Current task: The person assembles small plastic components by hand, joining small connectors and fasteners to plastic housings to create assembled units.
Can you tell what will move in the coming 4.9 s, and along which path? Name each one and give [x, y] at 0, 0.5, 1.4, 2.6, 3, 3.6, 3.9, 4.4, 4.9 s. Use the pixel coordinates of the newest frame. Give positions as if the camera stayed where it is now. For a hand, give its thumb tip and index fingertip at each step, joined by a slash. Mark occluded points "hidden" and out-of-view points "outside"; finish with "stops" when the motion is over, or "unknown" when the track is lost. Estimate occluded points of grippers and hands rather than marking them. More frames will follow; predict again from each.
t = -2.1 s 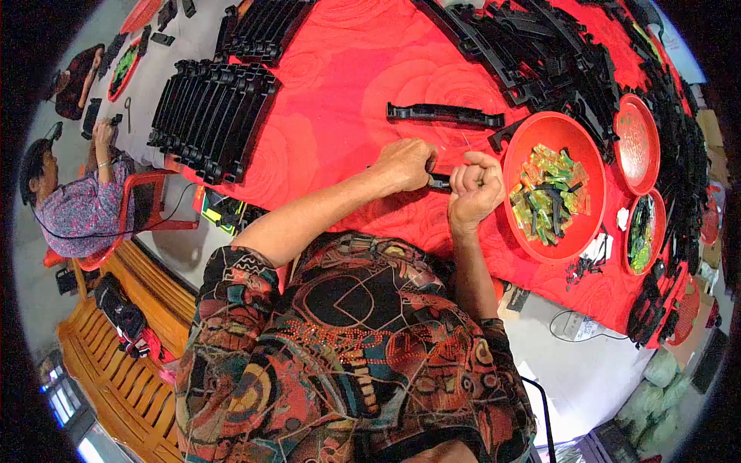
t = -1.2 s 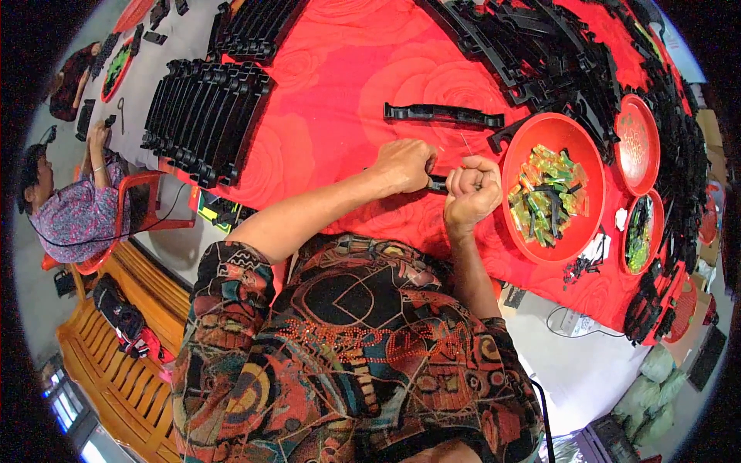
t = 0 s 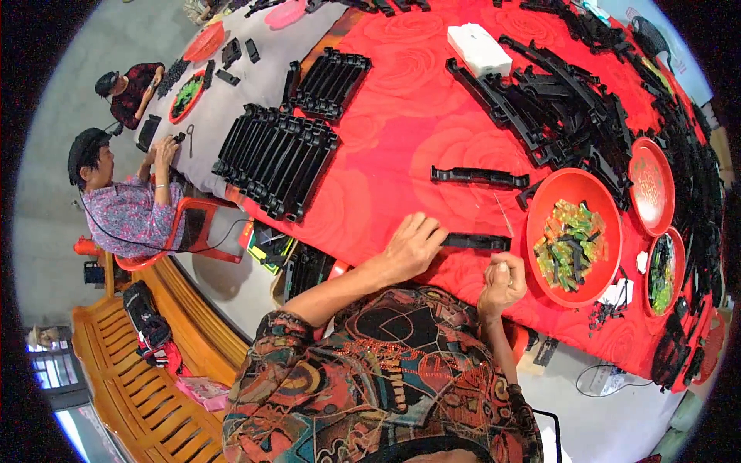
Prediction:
long black plastic housing: [461, 241] [374, 95] [365, 96] stops
long black plastic housing: [480, 176] [480, 176] [483, 177] [466, 242] stops
small metal hand tool: [499, 267] [478, 281] [489, 273] hidden hidden [521, 265] [479, 275] [484, 251] [476, 254]
small translucent yellow-green vial: hidden hidden hidden hidden hidden [489, 250] [455, 264] [466, 240] [463, 245]
left hand: [438, 247]/[442, 230] [371, 107]/[364, 101] [451, 167]/[444, 142] [443, 248]/[451, 226] [448, 246]/[456, 223] [444, 262]/[444, 234] [451, 270]/[453, 259] [436, 246]/[445, 232] [441, 250]/[449, 241]
right hand: [503, 261]/[498, 257] [487, 257]/[482, 257] [480, 257]/[472, 258] [590, 231]/[599, 231] [574, 226]/[582, 224] [496, 257]/[506, 260] [456, 268]/[462, 266] [477, 245]/[480, 242] [478, 249]/[476, 244]

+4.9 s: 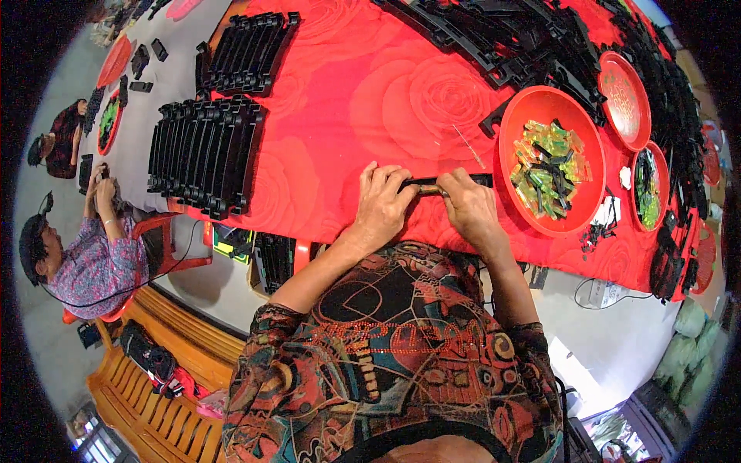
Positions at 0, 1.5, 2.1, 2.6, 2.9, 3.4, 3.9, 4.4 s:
long black plastic housing: [431, 185] [418, 180] [420, 181] [416, 185] stops
small metal hand tool: [447, 196] [565, 177] [524, 196] [479, 216] [453, 228] [462, 221] [465, 217] [456, 190]
small translucent yellow-green vial: [430, 189] [415, 185] [418, 184] [417, 186] [417, 186] [417, 186] [417, 186] hidden
small black plastic cover strip: hidden hidden hidden [451, 207] [424, 226] [429, 216] [425, 213] [416, 187]
left hand: [406, 199]/[413, 188] [392, 193]/[399, 184] [395, 193]/[403, 187] [427, 217]/[420, 204] [420, 230]/[416, 229] [415, 218]/[413, 224] [412, 212]/[411, 236] [388, 204]/[381, 182]
right hand: [447, 190]/[444, 185] [560, 171]/[562, 166] [540, 146]/[538, 139] [460, 210]/[466, 205] [432, 227]/[436, 222] [436, 220]/[442, 208] [440, 209]/[444, 206] [431, 181]/[436, 187]

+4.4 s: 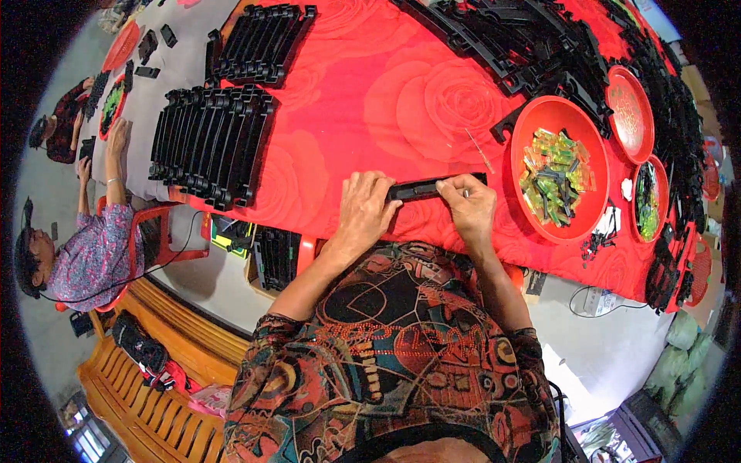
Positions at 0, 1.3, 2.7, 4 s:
small metal hand tool: [464, 193] [447, 191] [453, 200] hidden
small black plastic cover strip: [425, 189] [428, 187] [433, 186] [440, 184]
left hand: [396, 204]/[391, 181] [413, 192]/[396, 181] [421, 192]/[393, 184] [425, 187]/[411, 178]
right hand: [441, 184]/[444, 189] [433, 187]/[442, 188] [443, 190]/[446, 187] [497, 160]/[477, 151]

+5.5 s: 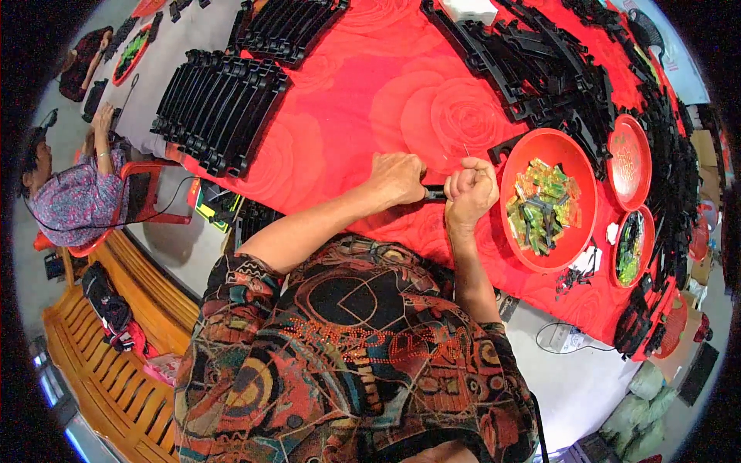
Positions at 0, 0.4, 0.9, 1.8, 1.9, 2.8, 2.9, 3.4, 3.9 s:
long black plastic housing: [435, 193] [435, 194] [432, 193] [422, 195] [423, 195] [425, 196] [424, 196] [355, 60] [343, 35]
left hand: [426, 193]/[409, 182] [427, 191]/[412, 182] [419, 193]/[407, 177] [386, 207]/[384, 187] [387, 206]/[386, 188] [392, 206]/[407, 197] [390, 206]/[404, 198] [345, 89]/[342, 80] [336, 53]/[330, 46]
right hand: [480, 167]/[468, 161] [472, 169]/[458, 164] [500, 194]/[485, 183] [466, 211]/[448, 207] [465, 210]/[447, 206] [469, 207]/[448, 203] stops

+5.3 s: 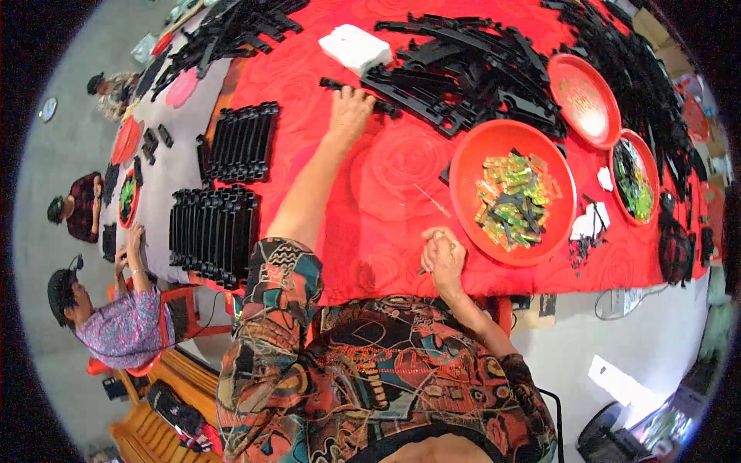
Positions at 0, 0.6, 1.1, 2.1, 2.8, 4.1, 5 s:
long black plastic housing: [361, 98] [379, 208] [392, 238] [396, 238] [395, 238] [385, 239] [391, 238]
small metal hand tool: [425, 267] [442, 264] [527, 233] [523, 226] hidden [428, 255] [414, 238]
small translucent yellow-green vial: hidden hidden hidden hidden hidden [392, 254] [391, 235]
left hand: [366, 105]/[367, 101] [387, 213]/[388, 207] [406, 243]/[404, 232] [376, 253]/[371, 232] [375, 251]/[368, 232] [385, 261]/[382, 249] [382, 254]/[378, 239]
right hand: [438, 230]/[427, 235] [427, 249]/[417, 250] [518, 224]/[527, 222] [511, 220]/[518, 221] [495, 193]/[502, 188] [405, 260]/[406, 252] [403, 234]/[408, 231]

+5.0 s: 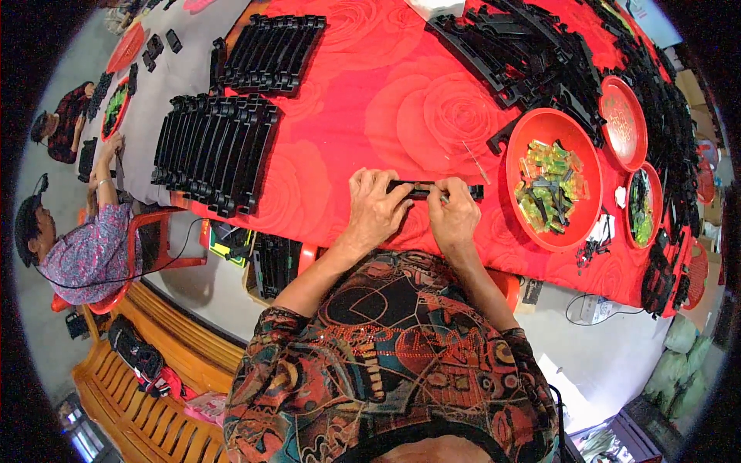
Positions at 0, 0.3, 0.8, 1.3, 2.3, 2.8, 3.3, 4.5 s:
small metal hand tool: [446, 196] [453, 200] [445, 208] [441, 211] [453, 200] [445, 205] hidden hidden
right hand: [435, 188]/[442, 186] [439, 190]/[445, 190] [435, 194]/[440, 191] [435, 200]/[439, 191] [437, 189]/[445, 191] [438, 192]/[442, 190] [436, 204]/[434, 190] [433, 207]/[430, 190]

